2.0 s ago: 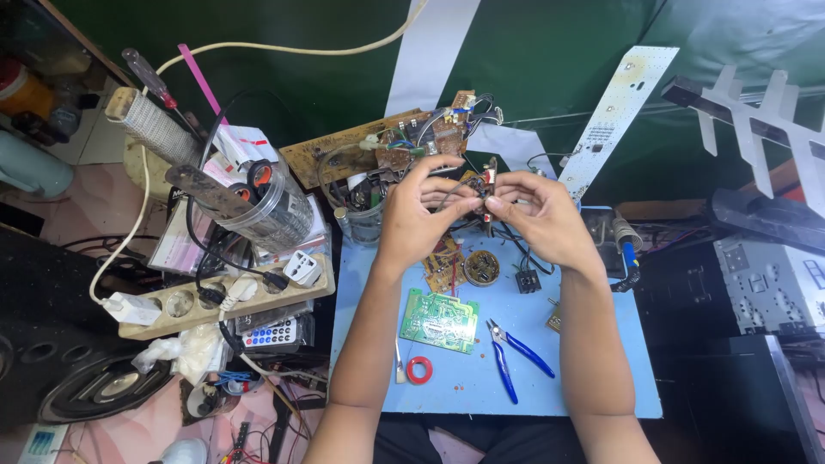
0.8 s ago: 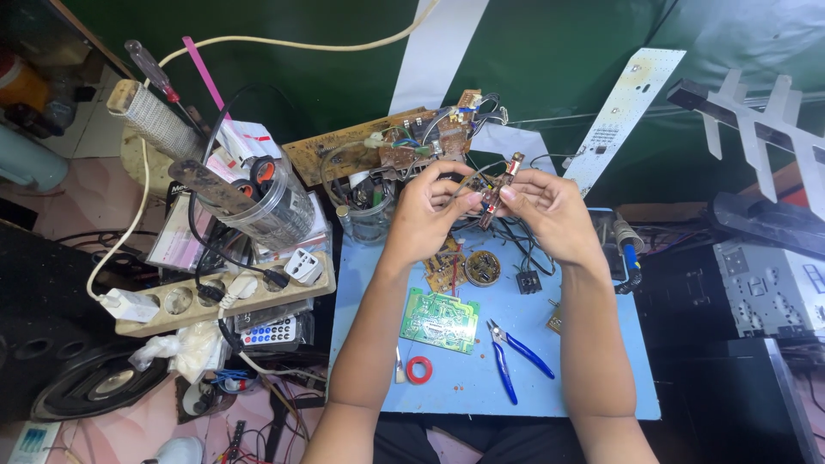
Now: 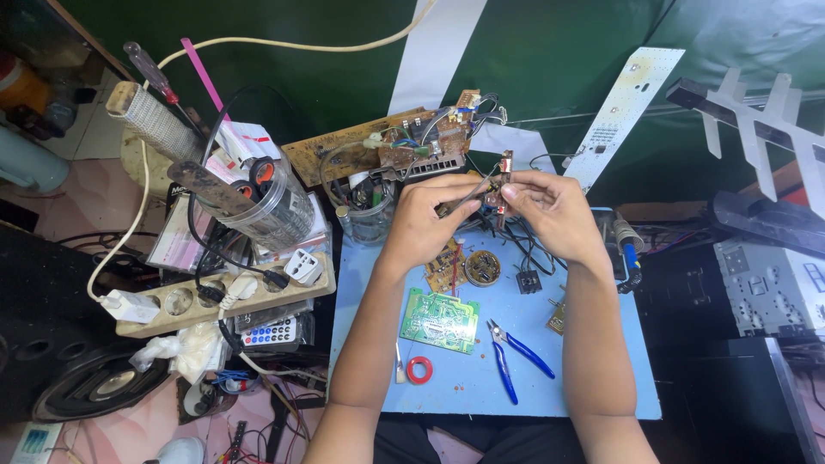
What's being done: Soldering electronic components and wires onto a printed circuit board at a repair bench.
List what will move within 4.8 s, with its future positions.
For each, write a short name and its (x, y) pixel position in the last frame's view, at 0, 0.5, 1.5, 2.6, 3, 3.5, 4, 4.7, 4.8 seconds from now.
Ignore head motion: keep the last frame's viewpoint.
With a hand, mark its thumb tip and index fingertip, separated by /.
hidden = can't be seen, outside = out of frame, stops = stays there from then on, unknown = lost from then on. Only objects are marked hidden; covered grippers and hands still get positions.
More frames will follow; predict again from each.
narrow green circuit board with wires: (496, 191) (490, 190) (467, 214) (497, 262) (471, 299) (488, 300) (495, 293) stops
large green circuit board: (441, 321) (441, 321) (441, 321) (441, 321) (441, 321) (441, 321) (425, 316) (448, 269) (445, 262)
left hand: (475, 200)/(487, 184) (476, 205)/(479, 178) (452, 217)/(454, 204) (449, 238)/(448, 216) (440, 241)/(442, 212) (440, 242)/(445, 205) (442, 241)/(443, 205) (443, 253)/(442, 248) (441, 241)/(439, 240)
right hand: (504, 190)/(498, 181) (497, 193)/(500, 180) (498, 234)/(490, 198) (519, 248)/(513, 232) (489, 271)/(487, 267) (506, 270)/(513, 263) (434, 349)/(435, 293) (469, 268)/(474, 245) (459, 256)/(466, 236)

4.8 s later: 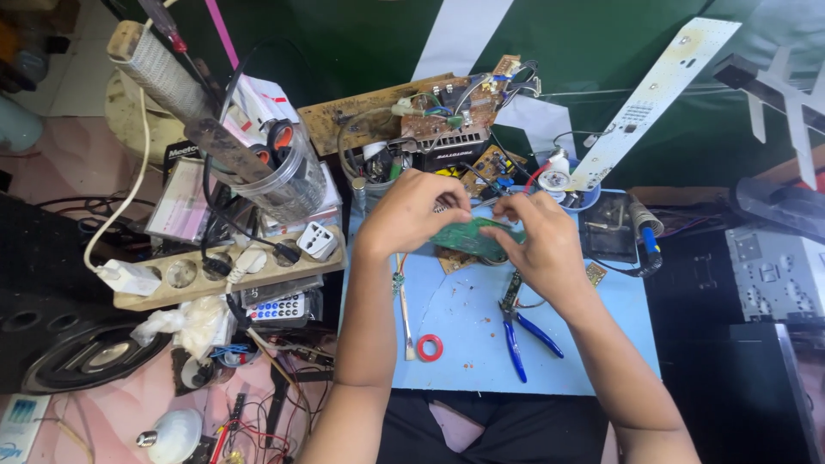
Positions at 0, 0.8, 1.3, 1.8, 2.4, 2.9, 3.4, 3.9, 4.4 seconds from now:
large green circuit board: (472, 238) (439, 199) (443, 197) (452, 181) (463, 185) (478, 192) (476, 201) (448, 213) (428, 237)
brown circuit board: (452, 259) (443, 248) (442, 253) (443, 243) (477, 252) stops
blue soldering iron: (648, 238) (648, 238) (648, 238) (648, 238) (648, 238) (656, 238) (685, 256) (699, 279) (644, 234)
left hand: (471, 216)/(468, 214) (420, 175)/(417, 173) (428, 174)/(428, 172) (430, 158)/(427, 160) (439, 158)/(433, 162) (460, 167)/(454, 171) (471, 168)/(465, 171) (451, 179)/(446, 182) (419, 203)/(430, 207)
right hand: (485, 232)/(495, 212) (438, 234)/(456, 216) (436, 232)/(457, 219) (442, 229)/(464, 216) (548, 242)/(558, 229) (662, 249)/(663, 241) (710, 270)/(711, 264) (746, 306)/(754, 303) (685, 253)/(695, 254)

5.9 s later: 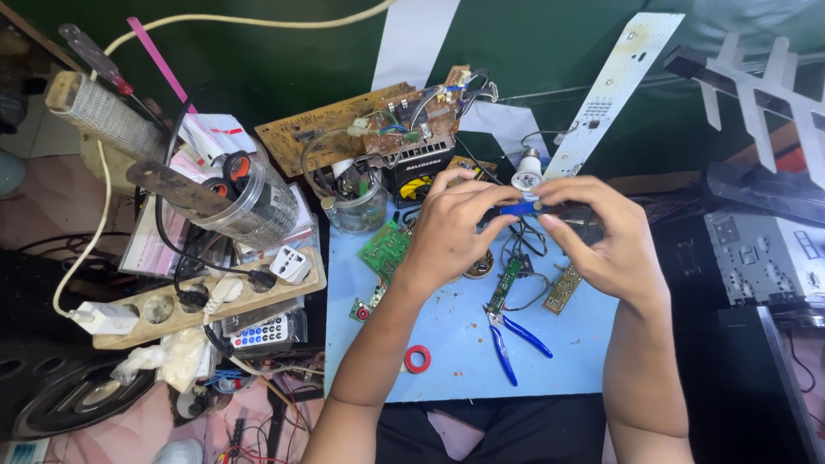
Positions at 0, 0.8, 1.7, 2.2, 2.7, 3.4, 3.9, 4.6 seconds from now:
blue soldering iron: (518, 209) (491, 210) (494, 211) (490, 212) (495, 209) stops
left hand: (512, 214)/(517, 194) (491, 219)/(488, 203) (490, 218)/(487, 204) (489, 217)/(489, 203) (487, 214)/(489, 202) (482, 210)/(483, 206) stops
right hand: (538, 216)/(543, 202) (502, 212)/(516, 202) (503, 212)/(516, 204) (508, 207)/(512, 202) (507, 207)/(510, 195) (506, 208)/(511, 204) stops

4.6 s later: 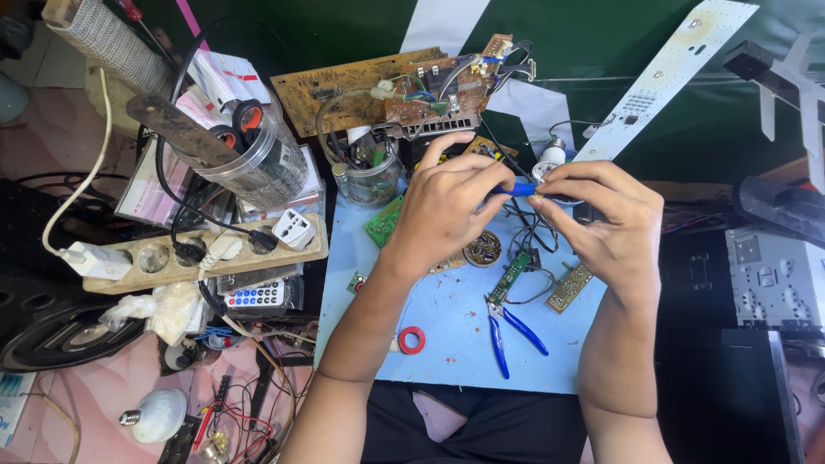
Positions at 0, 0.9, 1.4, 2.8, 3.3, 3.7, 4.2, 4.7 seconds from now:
blue soldering iron: (520, 189) (518, 196) (517, 200) (555, 175) (557, 165) (556, 163) (552, 164) (550, 160)
left hand: (506, 194)/(508, 188) (505, 200)/(507, 193) (501, 204)/(506, 194) (353, 179)/(349, 155) (353, 161)/(346, 143) (354, 154)/(355, 141) (359, 189)/(355, 161) (358, 181)/(355, 166)
right hand: (533, 190)/(539, 190) (531, 202)/(541, 198) (533, 211)/(536, 209) (572, 178)/(581, 160) (579, 162)/(589, 146) (575, 160)/(585, 143) stops

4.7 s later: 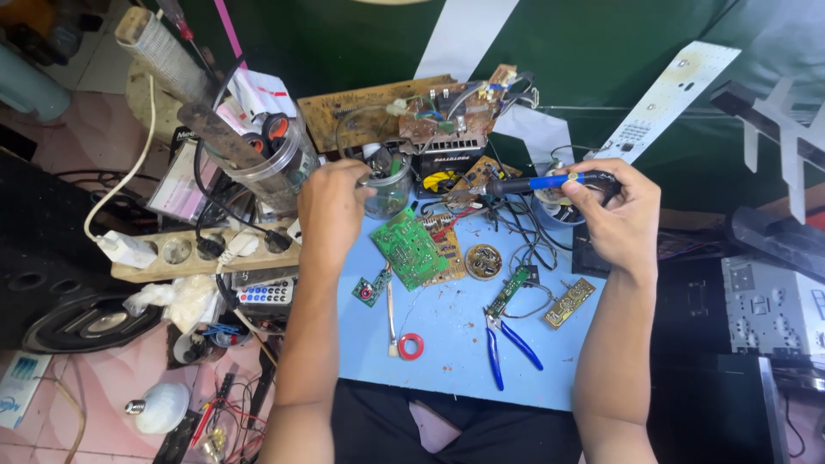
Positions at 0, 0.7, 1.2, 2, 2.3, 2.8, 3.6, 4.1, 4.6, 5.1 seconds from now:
blue soldering iron: (548, 182) (559, 182) (566, 178) (577, 178) stops
clear-handled tester screwdriver: (365, 186) (370, 175) (481, 192) (455, 171) (455, 170) (456, 172) (453, 170) (453, 171) (450, 174) (448, 175)
left hand: (370, 192)/(369, 178) (380, 191)/(374, 152) (476, 190)/(483, 159) (450, 177)/(460, 154) (451, 177)/(457, 159) (451, 178)/(457, 160) (451, 177)/(454, 160) (449, 176)/(454, 159) (448, 181)/(451, 165) (444, 183)/(447, 166)
right hand: (569, 180)/(578, 164) (577, 176)/(585, 163) (583, 174)/(590, 162) (600, 171)/(607, 162) (597, 176)/(604, 171) stops

